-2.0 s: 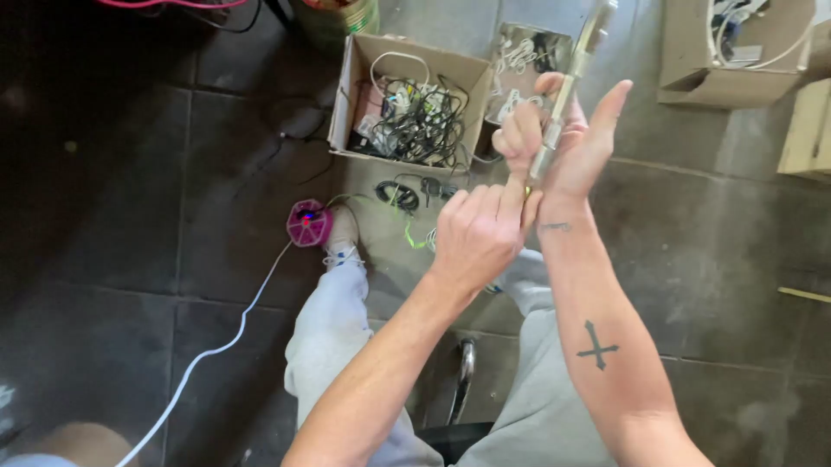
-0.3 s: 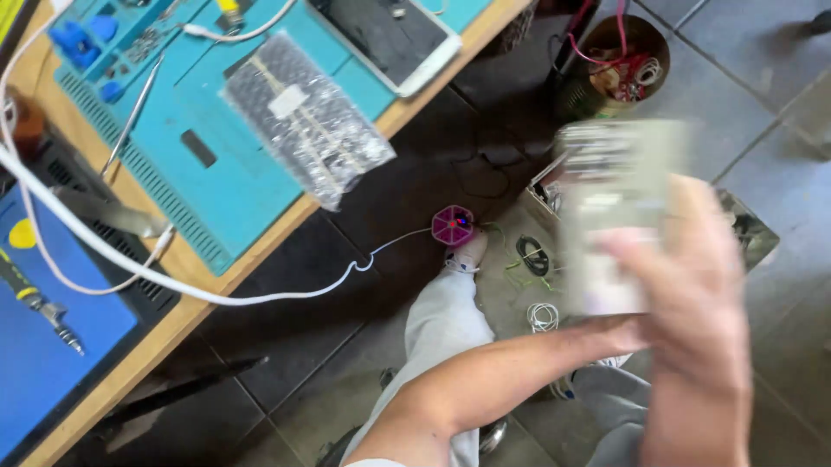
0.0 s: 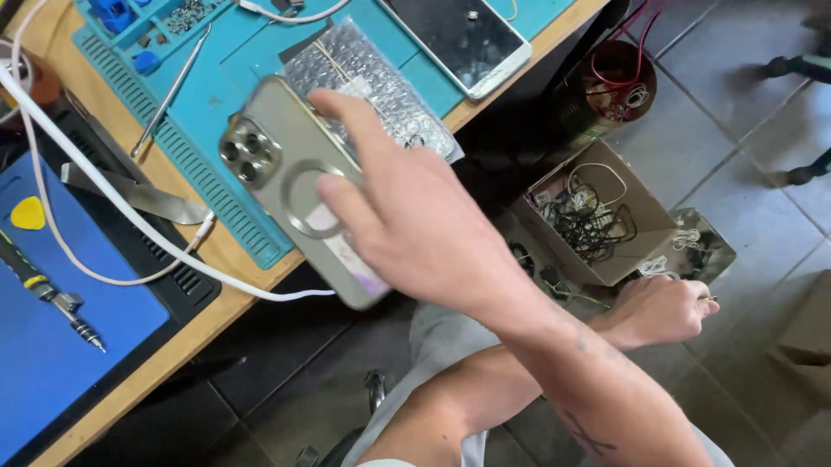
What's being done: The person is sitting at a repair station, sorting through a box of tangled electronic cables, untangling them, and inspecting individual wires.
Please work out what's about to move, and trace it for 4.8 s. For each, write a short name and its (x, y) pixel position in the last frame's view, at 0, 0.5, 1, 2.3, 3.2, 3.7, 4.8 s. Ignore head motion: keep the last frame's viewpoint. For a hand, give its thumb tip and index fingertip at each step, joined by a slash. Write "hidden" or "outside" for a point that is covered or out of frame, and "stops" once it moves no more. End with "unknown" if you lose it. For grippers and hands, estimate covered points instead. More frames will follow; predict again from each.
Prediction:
smartphone in clear case: (312, 192) (292, 160) (275, 168) hidden hidden hidden hidden
green braided cable: (567, 293) (586, 291) (565, 302) (547, 285) (630, 270) (648, 266) (659, 255)
left hand: (704, 309)/(690, 312) (700, 315)/(696, 319) (698, 370)/(692, 376) (453, 223)/(447, 228) (596, 271)/(572, 272) (647, 293)/(630, 300) (671, 259)/(657, 284)
right hand: (332, 186)/(319, 104) (313, 157)/(295, 97) (687, 268)/(676, 238) (628, 298)/(626, 314) (654, 299)/(667, 274) (619, 293)/(623, 299) (638, 287)/(640, 299)

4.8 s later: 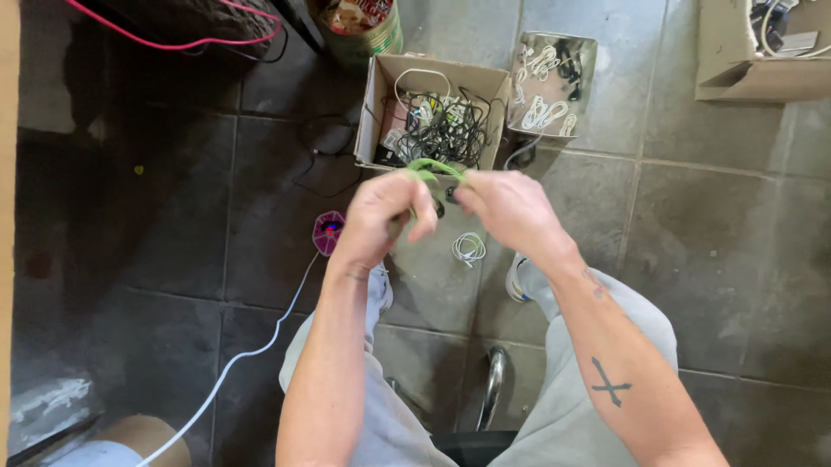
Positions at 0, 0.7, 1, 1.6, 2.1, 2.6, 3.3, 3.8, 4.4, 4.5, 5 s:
green braided cable: (434, 169) (444, 199) (428, 148) (440, 188) (404, 169) (452, 209) (417, 177) (379, 155) (432, 198) (424, 189) (427, 200)
left hand: (415, 185)/(428, 213) (419, 184)/(429, 184) (411, 169)/(423, 192) (431, 185)/(445, 191) (389, 173)/(419, 186) (445, 208)/(424, 238) (434, 193)/(428, 198) (353, 161)/(383, 165) (442, 211)/(424, 238) (433, 196)/(418, 229) (420, 174)/(405, 214)
right hand: (461, 198)/(474, 204) (467, 231)/(460, 236) (473, 202)/(473, 176) (459, 203)/(460, 202) (455, 219)/(463, 230) (465, 196)/(469, 198) (459, 224)/(463, 231) (447, 200)/(449, 217) (461, 182)/(468, 180) (455, 189)/(460, 187) (427, 217)/(420, 184)

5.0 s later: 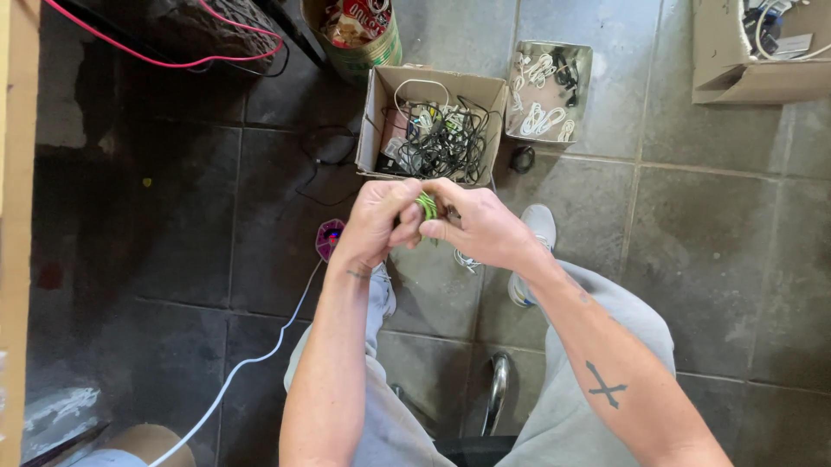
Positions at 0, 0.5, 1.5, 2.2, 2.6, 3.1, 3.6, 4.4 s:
green braided cable: (426, 206) (419, 204) (436, 190) (469, 191) (469, 167) hidden hidden (378, 156)
beige rubber band: hidden hidden hidden outside outside outside outside (434, 154)
left hand: (418, 182)/(404, 221) (433, 178)/(431, 206) (472, 193)/(463, 180) (464, 198)/(446, 180) (448, 185)/(442, 186) (416, 172)/(421, 180) (379, 161)/(385, 148) (405, 165)/(405, 200)
right hand: (426, 223)/(419, 191) (433, 204)/(441, 206) (451, 200)/(440, 188) (447, 183)/(460, 186) (451, 156)/(465, 174) (112, 188)/(104, 184) (32, 150)/(21, 157) (460, 156)/(445, 137)

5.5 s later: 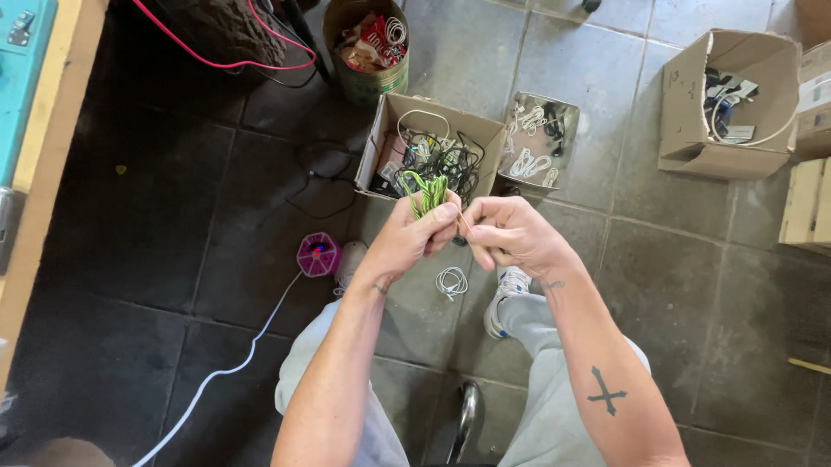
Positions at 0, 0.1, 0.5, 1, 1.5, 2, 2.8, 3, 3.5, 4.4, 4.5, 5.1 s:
green braided cable: (427, 193) (434, 194) (437, 194) (468, 226) (485, 224) (461, 185) (424, 183) (418, 175) (438, 210) (384, 198) (387, 178) (536, 144)
beige rubber band: (462, 223) (467, 234) (473, 226) (482, 214) (469, 229) (460, 226) (446, 222) (439, 213) (462, 232) hidden hidden hidden
left hand: (459, 205)/(460, 215) (461, 203)/(461, 216) (461, 199)/(463, 210) (472, 207)/(468, 255) (469, 223)/(469, 225) (453, 201)/(444, 187) (420, 192)/(415, 190) (410, 192)/(396, 187) (431, 210)/(442, 203) (414, 209)/(398, 198) (408, 198)/(399, 185) (460, 197)/(449, 189)
right hand: (468, 236)/(463, 234) (476, 232)/(463, 224) (485, 204)/(467, 167) (466, 236)/(459, 174) (457, 250)/(461, 216) (437, 256)/(438, 250) (486, 233)/(454, 210) (478, 217)/(444, 185) (485, 218)/(442, 198) (479, 203)/(456, 201) (473, 210)/(462, 212) (411, 315)/(418, 308)

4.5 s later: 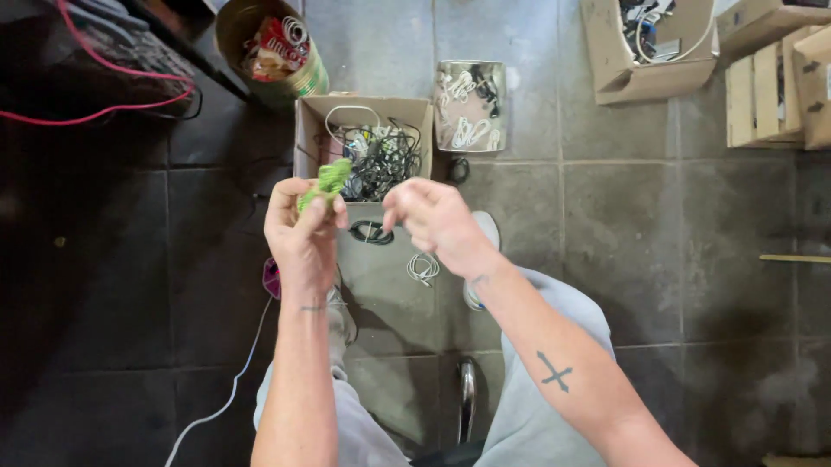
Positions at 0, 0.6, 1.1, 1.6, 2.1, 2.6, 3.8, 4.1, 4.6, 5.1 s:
green braided cable: (326, 184) (468, 114) stops
thin black USB cable: hidden hidden hidden (365, 193) (368, 232) (366, 237) (285, 233) (351, 276) (365, 263) (370, 260)
left hand: (327, 205)/(315, 194) (386, 190)/(374, 184) (371, 190)/(381, 201) (377, 217)/(379, 220) (361, 215)/(361, 225) (360, 243)/(360, 230) (256, 240)/(258, 230) (224, 272)/(227, 265) (279, 281)/(270, 271) (282, 280)/(282, 271)
right hand: (396, 200)/(386, 205) (372, 318)/(380, 308) (398, 245)/(376, 230) (388, 204)/(376, 170) (375, 267)/(360, 285) (365, 258)/(355, 255) (299, 239)/(286, 234) (328, 252)/(329, 259) (308, 270)/(304, 263) (300, 267)/(297, 270)

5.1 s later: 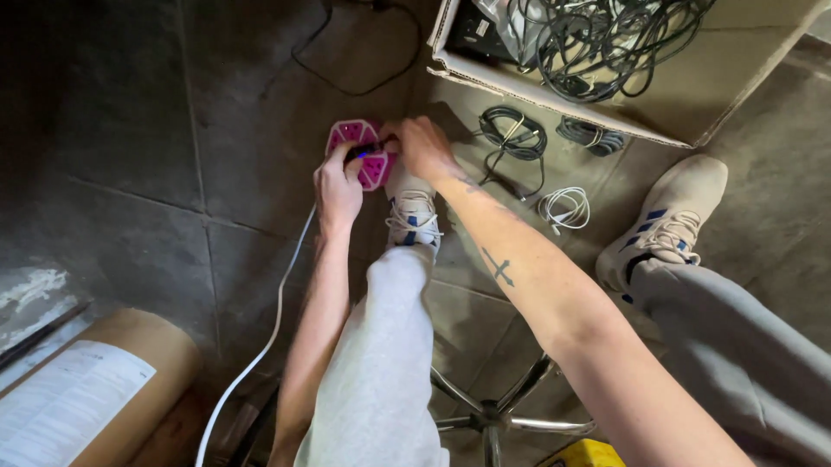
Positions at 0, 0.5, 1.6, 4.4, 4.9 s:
thin black USB cable: (493, 169) (469, 124) (483, 150) (563, 360) (565, 373)
left hand: (356, 160)/(358, 145) (363, 158)/(366, 146) (403, 435)/(399, 368) unknown
right hand: (385, 146)/(379, 148) (379, 142)/(377, 147) (519, 176)/(513, 170) (455, 435)/(450, 402) (462, 437)/(460, 412)

